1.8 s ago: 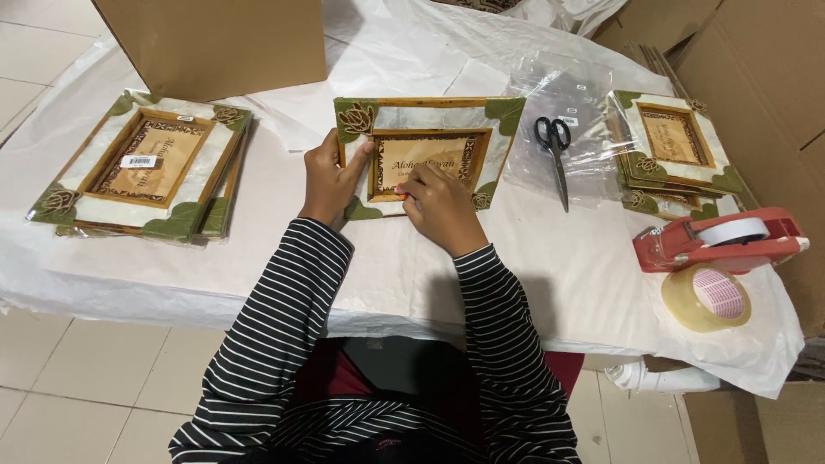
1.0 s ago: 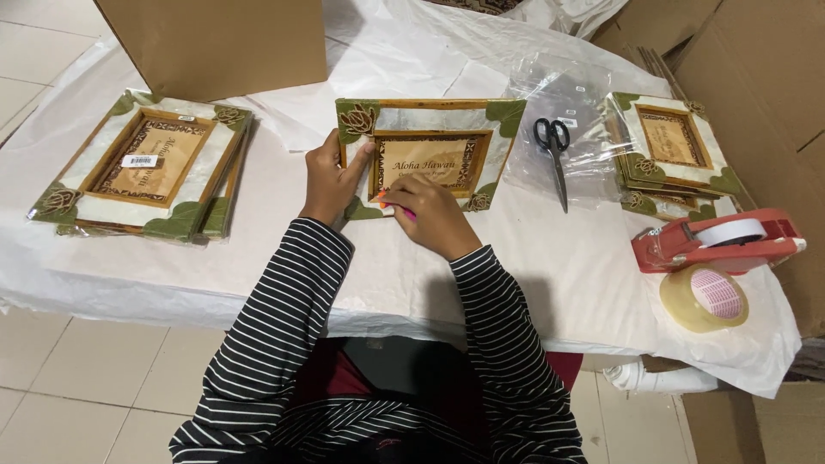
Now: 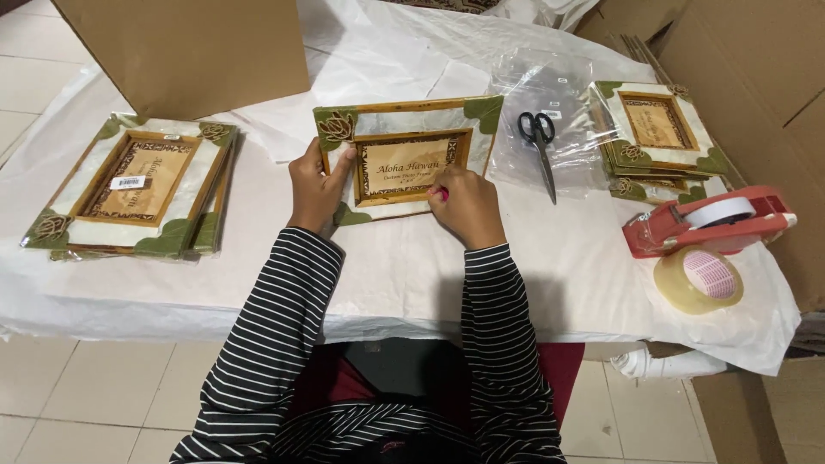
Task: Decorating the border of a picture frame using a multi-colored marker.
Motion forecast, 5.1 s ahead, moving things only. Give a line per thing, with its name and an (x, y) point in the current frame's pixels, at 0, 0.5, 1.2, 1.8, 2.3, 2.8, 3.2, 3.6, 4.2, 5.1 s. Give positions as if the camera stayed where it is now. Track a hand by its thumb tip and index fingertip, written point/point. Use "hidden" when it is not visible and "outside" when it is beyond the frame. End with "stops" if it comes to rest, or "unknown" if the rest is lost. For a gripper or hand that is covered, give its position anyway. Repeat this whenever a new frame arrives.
small multi-colored cloth: (442, 193) (454, 180) (414, 142) (364, 198) (366, 214) (358, 231) (353, 223) (356, 231) (385, 258) (375, 252)
left hand: (354, 144)/(344, 148) (354, 144)/(346, 148) (349, 142)/(343, 149) (344, 145)/(341, 152) (341, 141)/(339, 158) (334, 144)/(337, 162) stops
right hand: (438, 196)/(436, 196) (453, 184)/(455, 178) (409, 144)/(407, 135) (352, 192)/(350, 187) (356, 209)/(353, 204) (342, 224)/(343, 226) (345, 221)/(349, 225) (349, 223)/(347, 227) (358, 224)/(347, 225) (340, 211)/(347, 214)

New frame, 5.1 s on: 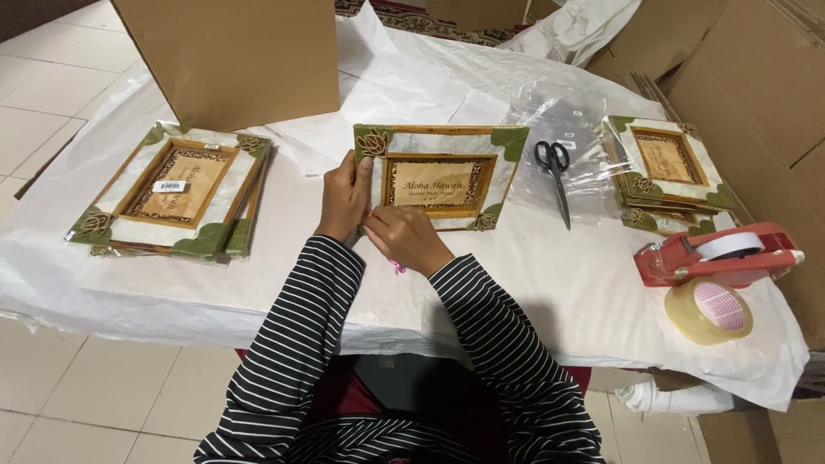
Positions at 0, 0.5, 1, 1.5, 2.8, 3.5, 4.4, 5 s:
small multi-colored cloth: (396, 264) (391, 187) (494, 140) (518, 141) (530, 147) (536, 152) (518, 153) (488, 161)
right hand: (366, 224)/(371, 227) (389, 196)/(389, 194) (499, 142)/(501, 125) (525, 140)/(532, 122) (534, 151)/(514, 166) (538, 156)/(522, 157) (531, 151)/(519, 150) (501, 154)/(494, 142)

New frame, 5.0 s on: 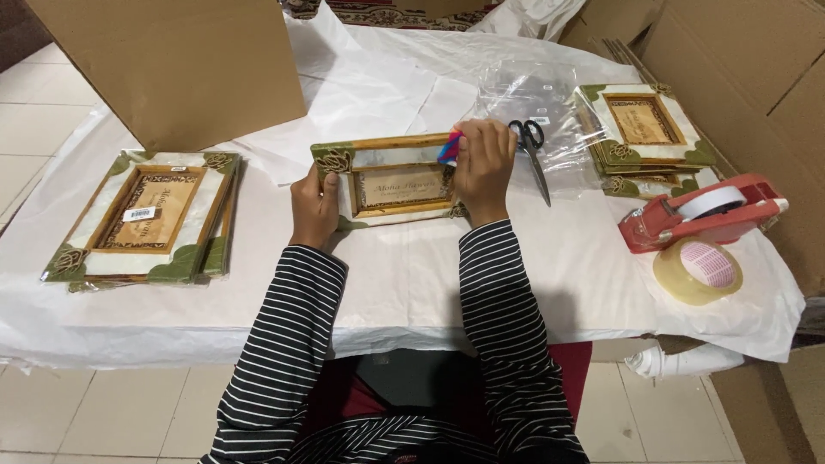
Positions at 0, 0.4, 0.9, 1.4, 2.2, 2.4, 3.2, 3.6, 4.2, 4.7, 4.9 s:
small multi-colored cloth: (451, 147) (451, 150) (451, 148) (452, 214) (454, 234) (455, 224) (369, 131) (412, 123) (413, 120) (392, 127) (410, 122)
left hand: (331, 166)/(336, 179) (332, 167)/(337, 180) (332, 166)/(336, 182) (331, 166)/(339, 174) (337, 158)/(337, 162) (339, 160)/(333, 166) stops
right hand: (463, 138)/(455, 127) (463, 143)/(457, 133) (459, 142)/(455, 127) (471, 142)/(487, 107) (455, 246)/(455, 224) (455, 237)/(457, 217) (381, 137)/(372, 134) (420, 129)/(413, 127) (418, 128)/(408, 120) (400, 134)/(386, 123) (425, 132)/(407, 121)

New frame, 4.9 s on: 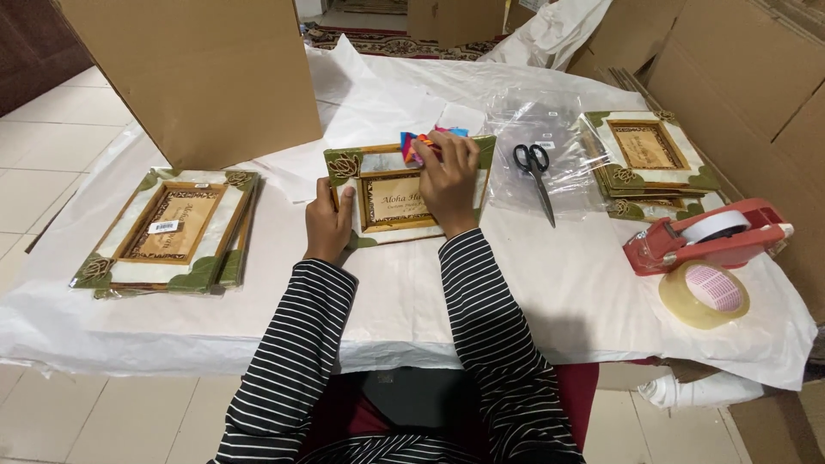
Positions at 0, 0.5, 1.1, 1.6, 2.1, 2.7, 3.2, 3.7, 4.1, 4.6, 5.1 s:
small multi-colored cloth: (418, 146) (469, 136) (469, 137) (449, 141) (406, 166) (371, 175) (433, 145) (363, 172) (409, 153) (379, 167) (355, 209)
right hand: (432, 154)/(415, 144) (476, 140)/(466, 133) (483, 146)/(465, 136) (458, 147)/(451, 139) (418, 171)/(413, 168) (387, 183)/(374, 175) (442, 157)/(431, 145) (377, 181)/(361, 170) (424, 163)/(409, 149) (397, 177)/(384, 166) (362, 214)/(360, 214)

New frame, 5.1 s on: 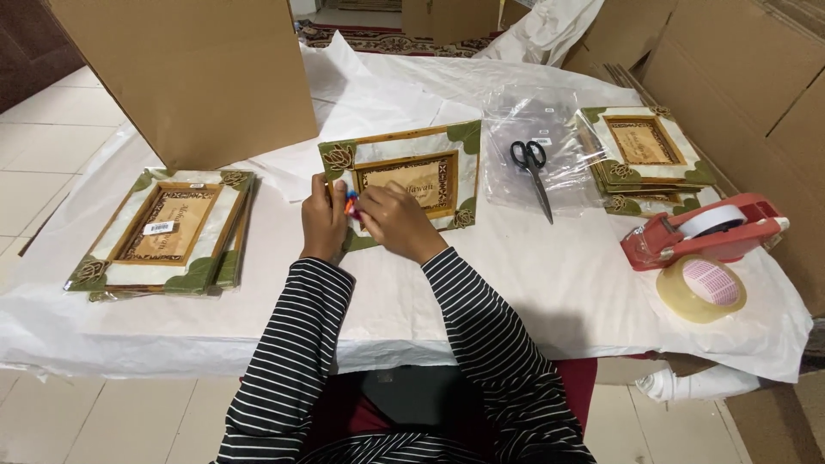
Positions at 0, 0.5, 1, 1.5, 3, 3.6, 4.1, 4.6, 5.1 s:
small multi-colored cloth: (353, 206) (385, 221) (411, 218) (452, 171) (356, 211) (373, 226) (419, 209) (410, 216) (393, 221)
left hand: (340, 183)/(336, 182) (364, 187)/(338, 181) (369, 192)/(338, 179) (371, 192)/(339, 178) (333, 188)/(334, 177) (363, 191)/(334, 177) stops
right hand: (360, 211)/(358, 211) (395, 227)/(393, 225) (415, 231)/(414, 226) (454, 184)/(456, 177) (348, 221)/(346, 221) (375, 231)/(375, 225) (425, 214)/(421, 209) (414, 224)/(413, 220) (397, 228)/(392, 222)

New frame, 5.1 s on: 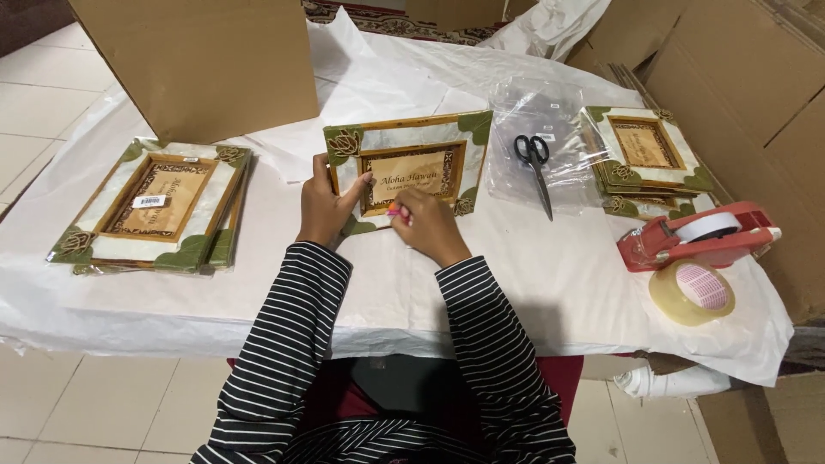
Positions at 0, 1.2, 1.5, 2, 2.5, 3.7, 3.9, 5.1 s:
small multi-colored cloth: (398, 211) (391, 206) (381, 207) (385, 209) (454, 204) (444, 183) (440, 199) (375, 178)
left hand: (371, 176)/(340, 161) (353, 169)/(339, 161) (353, 169)/(340, 161) (352, 168)/(340, 160) (354, 169)/(340, 162) (362, 172)/(341, 160) (360, 171)/(340, 159) (355, 172)/(339, 157)
right hand: (402, 219)/(397, 212) (391, 215)/(383, 208) (381, 221)/(371, 216) (396, 216)/(388, 217) (442, 202)/(436, 200) (459, 169)/(462, 166) (455, 188)/(457, 185) (374, 181)/(374, 179)

